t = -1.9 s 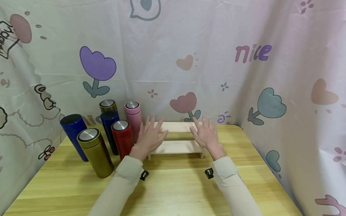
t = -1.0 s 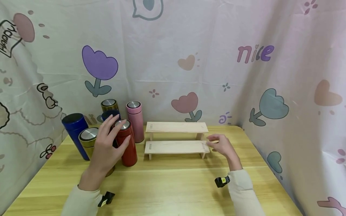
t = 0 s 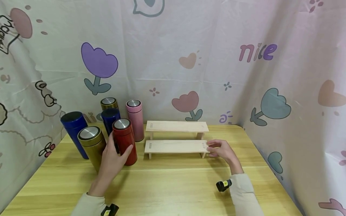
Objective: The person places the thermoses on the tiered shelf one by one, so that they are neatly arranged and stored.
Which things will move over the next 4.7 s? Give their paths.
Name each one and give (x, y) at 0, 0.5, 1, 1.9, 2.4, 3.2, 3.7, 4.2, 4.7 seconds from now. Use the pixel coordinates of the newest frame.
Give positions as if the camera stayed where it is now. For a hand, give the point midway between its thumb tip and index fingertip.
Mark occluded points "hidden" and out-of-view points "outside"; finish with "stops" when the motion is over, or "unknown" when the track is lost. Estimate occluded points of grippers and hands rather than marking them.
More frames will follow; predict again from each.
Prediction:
red thermos: (125, 142) (125, 142) (125, 142) (128, 135) (131, 130) (141, 123) (147, 120) (157, 115) (168, 112)
left hand: (118, 138) (118, 140) (118, 140) (120, 132) (124, 127) (135, 121) (142, 116) (152, 111) (164, 107)

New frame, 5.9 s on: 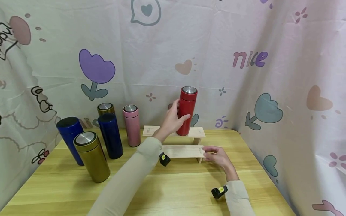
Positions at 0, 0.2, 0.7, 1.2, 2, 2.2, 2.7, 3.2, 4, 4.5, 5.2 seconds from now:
red thermos: (186, 112) (188, 110) (193, 110) stops
left hand: (182, 107) (185, 105) (190, 106) (190, 106) (192, 107) (192, 107) (188, 109) (178, 111) (161, 119) (147, 126) (127, 136)

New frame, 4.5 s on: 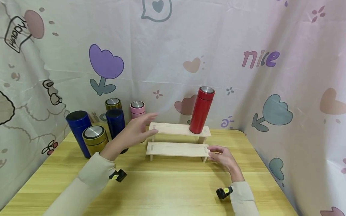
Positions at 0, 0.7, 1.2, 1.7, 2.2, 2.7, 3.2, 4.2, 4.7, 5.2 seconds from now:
left hand: (154, 123) (134, 132) (126, 133) (112, 135) (84, 134) (83, 135) (85, 141) (93, 151) stops

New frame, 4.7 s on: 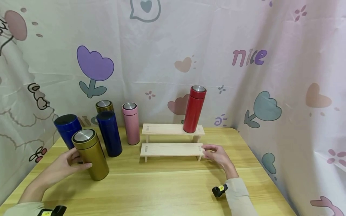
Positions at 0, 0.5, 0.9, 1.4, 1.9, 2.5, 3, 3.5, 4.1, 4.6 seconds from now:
gold thermos: (91, 155) (91, 155) (91, 155) (91, 156) (91, 156) (91, 156) (91, 155) (91, 153) (96, 151) (105, 146)
left hand: (84, 155) (83, 155) (83, 155) (83, 156) (83, 156) (83, 156) (83, 156) (83, 153) (89, 153) (98, 147)

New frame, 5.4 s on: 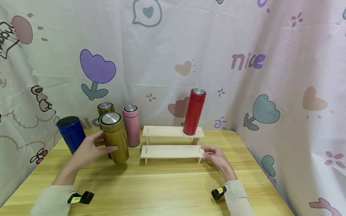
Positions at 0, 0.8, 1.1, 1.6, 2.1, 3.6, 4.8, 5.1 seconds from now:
gold thermos: (115, 138) (122, 133) (126, 132) (132, 131) (138, 127) (153, 116) (166, 110) (169, 110)
left hand: (109, 140) (117, 134) (121, 134) (126, 132) (134, 128) (148, 116) (162, 109) (164, 109)

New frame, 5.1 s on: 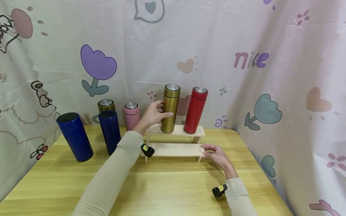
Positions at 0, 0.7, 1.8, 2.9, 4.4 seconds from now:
gold thermos: (170, 109) (175, 109) stops
left hand: (165, 107) (171, 108) (169, 111) (144, 122) (99, 143)

